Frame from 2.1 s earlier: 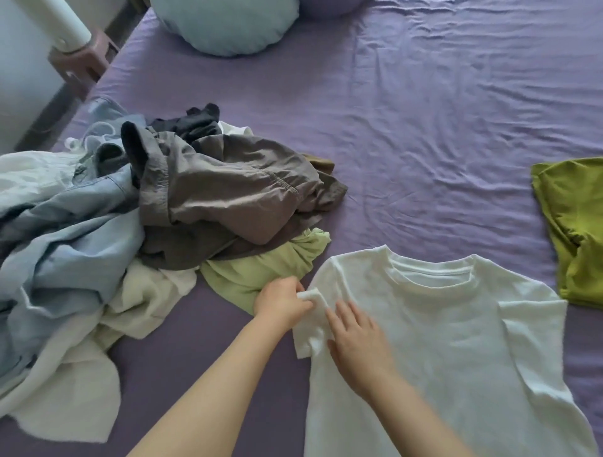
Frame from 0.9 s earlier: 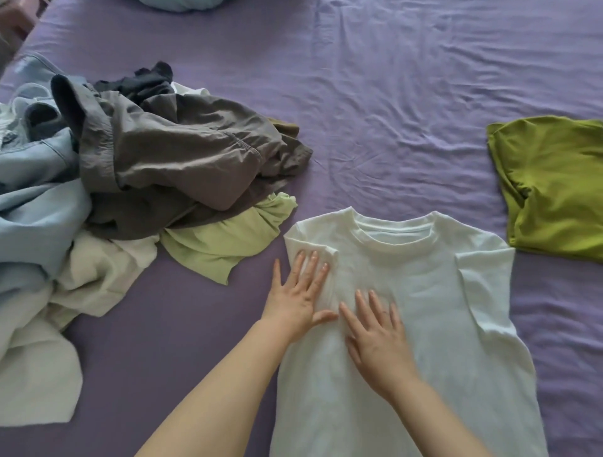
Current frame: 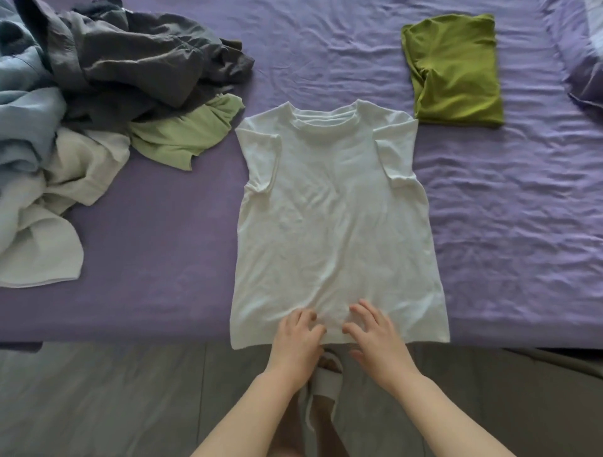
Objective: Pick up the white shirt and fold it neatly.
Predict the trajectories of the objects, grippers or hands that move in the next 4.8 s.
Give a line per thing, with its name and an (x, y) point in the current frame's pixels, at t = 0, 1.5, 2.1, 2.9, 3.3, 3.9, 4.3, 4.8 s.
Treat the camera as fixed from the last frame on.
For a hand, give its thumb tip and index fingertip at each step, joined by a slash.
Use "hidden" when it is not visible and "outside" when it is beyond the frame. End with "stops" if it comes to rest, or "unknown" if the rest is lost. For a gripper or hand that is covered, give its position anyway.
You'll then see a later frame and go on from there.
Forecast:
white T-shirt: (334, 226) (327, 186) (330, 189) (330, 190) (326, 192) (356, 167) (365, 169) (370, 184)
left hand: (319, 344)/(323, 325) (268, 142)/(268, 148) (286, 150)/(276, 136) (261, 125)/(238, 104) (263, 150)/(232, 150) (267, 104)/(287, 113) (363, 122)/(362, 102) (376, 170)/(379, 137)
right hand: (351, 349)/(343, 326) (349, 125)/(350, 132) (343, 167)/(351, 130) (395, 122)/(399, 112) (369, 138)/(362, 116) (275, 116)/(279, 84) (375, 98)/(374, 67) (403, 149)/(423, 144)

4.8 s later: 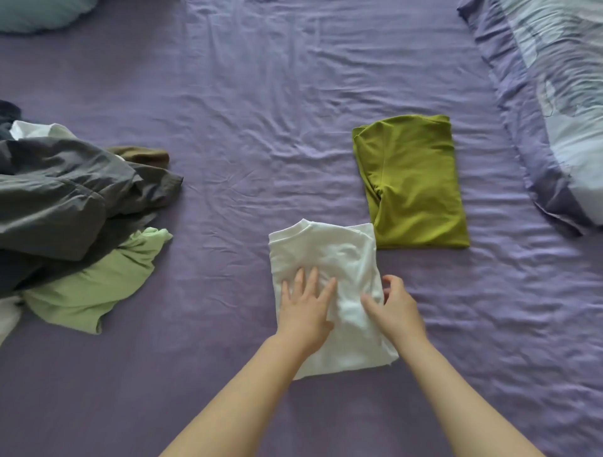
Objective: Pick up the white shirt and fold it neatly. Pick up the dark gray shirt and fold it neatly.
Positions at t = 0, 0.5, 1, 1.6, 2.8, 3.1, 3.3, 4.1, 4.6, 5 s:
white T-shirt: (332, 297) (327, 301) (347, 244) (407, 185) (422, 184) stops
dark gray collared shirt: (66, 203) (66, 203) (66, 203) (66, 203) (66, 203) (66, 203) (66, 203) outside outside (351, 67)
left hand: (331, 316)/(333, 272) (301, 286)/(283, 281) (307, 210)/(316, 207) (401, 161)/(377, 148) (217, 297)/(216, 300) (74, 281)/(80, 279) outside outside unknown
right hand: (360, 294)/(384, 278) (357, 286)/(375, 284) (388, 214)/(390, 203) (450, 173)/(471, 149) (270, 275)/(280, 267) (141, 270)/(164, 260) (25, 249)/(45, 220) outside unknown

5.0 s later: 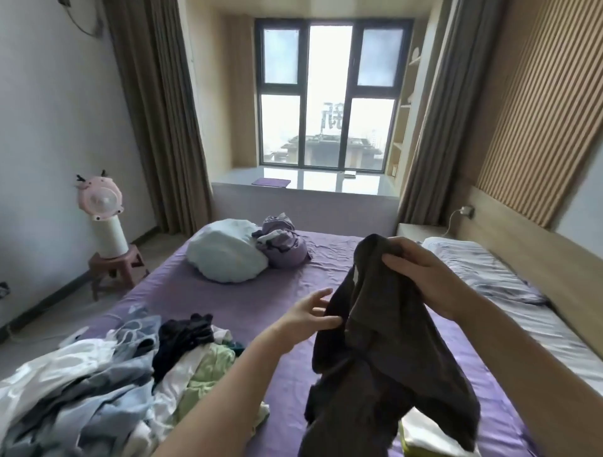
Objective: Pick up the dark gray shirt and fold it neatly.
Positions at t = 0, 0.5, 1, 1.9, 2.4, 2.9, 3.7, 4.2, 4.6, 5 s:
dark gray collared shirt: (382, 353) (398, 372) (348, 350) (347, 381) (322, 370) (298, 405) outside outside outside outside
left hand: (339, 321)/(336, 295) (380, 273)/(366, 290) (346, 273)/(330, 274) (302, 318)/(285, 315) (273, 296)/(264, 298) (247, 353)/(240, 357) (249, 450)/outside (254, 414)/(253, 406) (313, 449)/(312, 429) outside/(348, 452)
right hand: (383, 259)/(373, 251) (478, 277)/(472, 273) (442, 263)/(435, 246) (366, 287)/(366, 277) (368, 301)/(364, 276) (384, 382)/(394, 379) outside (340, 436)/(345, 415) outside outside/(379, 455)

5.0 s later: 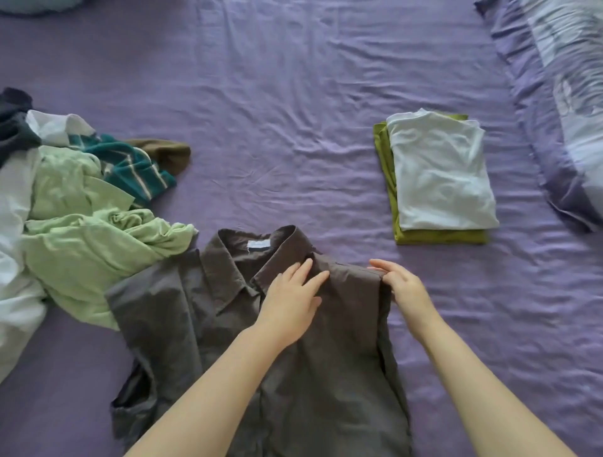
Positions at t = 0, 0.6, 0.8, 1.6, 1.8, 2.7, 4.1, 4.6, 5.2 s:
dark gray collared shirt: (278, 363) (289, 343) (285, 340) (284, 358) (285, 361) (286, 384) (299, 424) (289, 421) (267, 412)
left hand: (317, 293)/(324, 264) (324, 285)/(319, 248) (330, 279)/(316, 240) (380, 337)/(368, 300) (390, 348)/(367, 297) outside/(395, 420) outside outside outside
right hand: (380, 273)/(368, 260) (379, 252)/(383, 221) (352, 291)/(350, 265) (411, 338)/(410, 339) (404, 357)/(417, 338) outside outside outside/(191, 434) outside/(165, 397)

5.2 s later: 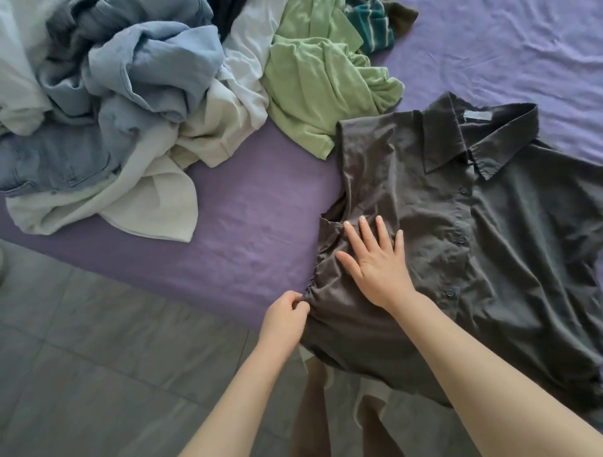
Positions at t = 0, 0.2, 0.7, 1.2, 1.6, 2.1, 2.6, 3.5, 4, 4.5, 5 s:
dark gray collared shirt: (457, 254) (456, 253) (453, 248) (452, 245) (454, 235) (453, 226) (453, 220) (452, 231) (447, 251) (449, 255) (456, 257)
left hand: (303, 305)/(308, 300) (322, 283)/(315, 269) (315, 257)/(304, 253) (328, 206)/(312, 184) (396, 170)/(387, 131) (469, 161)/(454, 119) (517, 128)/(508, 106) (515, 167)/(504, 138) (434, 310)/(433, 274) (371, 411)/(379, 376) (391, 361)/(393, 351)
right hand: (341, 251)/(347, 220) (341, 253)/(348, 221) (356, 250)/(363, 222) (377, 203)/(387, 178) (423, 170)/(429, 144) (481, 153)/(502, 130) (545, 156)/(554, 139) (524, 171)/(532, 147) (433, 330)/(436, 295) (420, 421)/(418, 384) (439, 369)/(436, 361)

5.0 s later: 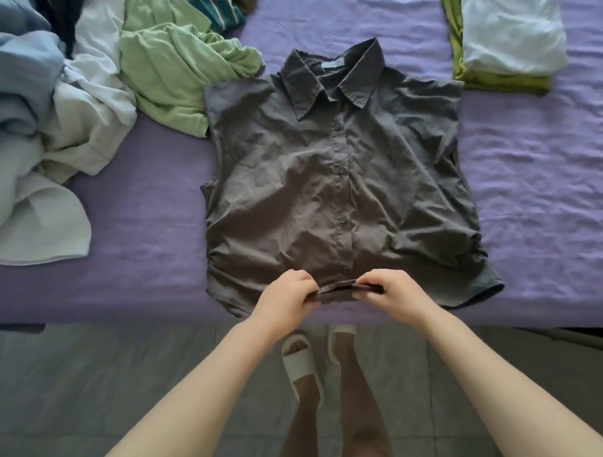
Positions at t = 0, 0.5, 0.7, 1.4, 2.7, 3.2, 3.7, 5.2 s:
dark gray collared shirt: (341, 188) (344, 154) (352, 141) (345, 96) (327, 119) (334, 118) (351, 97) (274, 111)
left hand: (312, 302)/(314, 293) (295, 166)/(292, 166) (298, 118)/(277, 124) (289, 11)/(277, 21) (380, 115)/(365, 98) (386, 132)/(360, 112) (451, 63)/(431, 73) (236, 82)/(227, 109)
right hand: (355, 294)/(352, 288) (386, 190)/(387, 173) (401, 127)/(398, 125) (398, 32)/(408, 29) (391, 112)/(398, 94) (410, 122)/(411, 104) (443, 95)/(480, 54) (304, 105)/(335, 82)

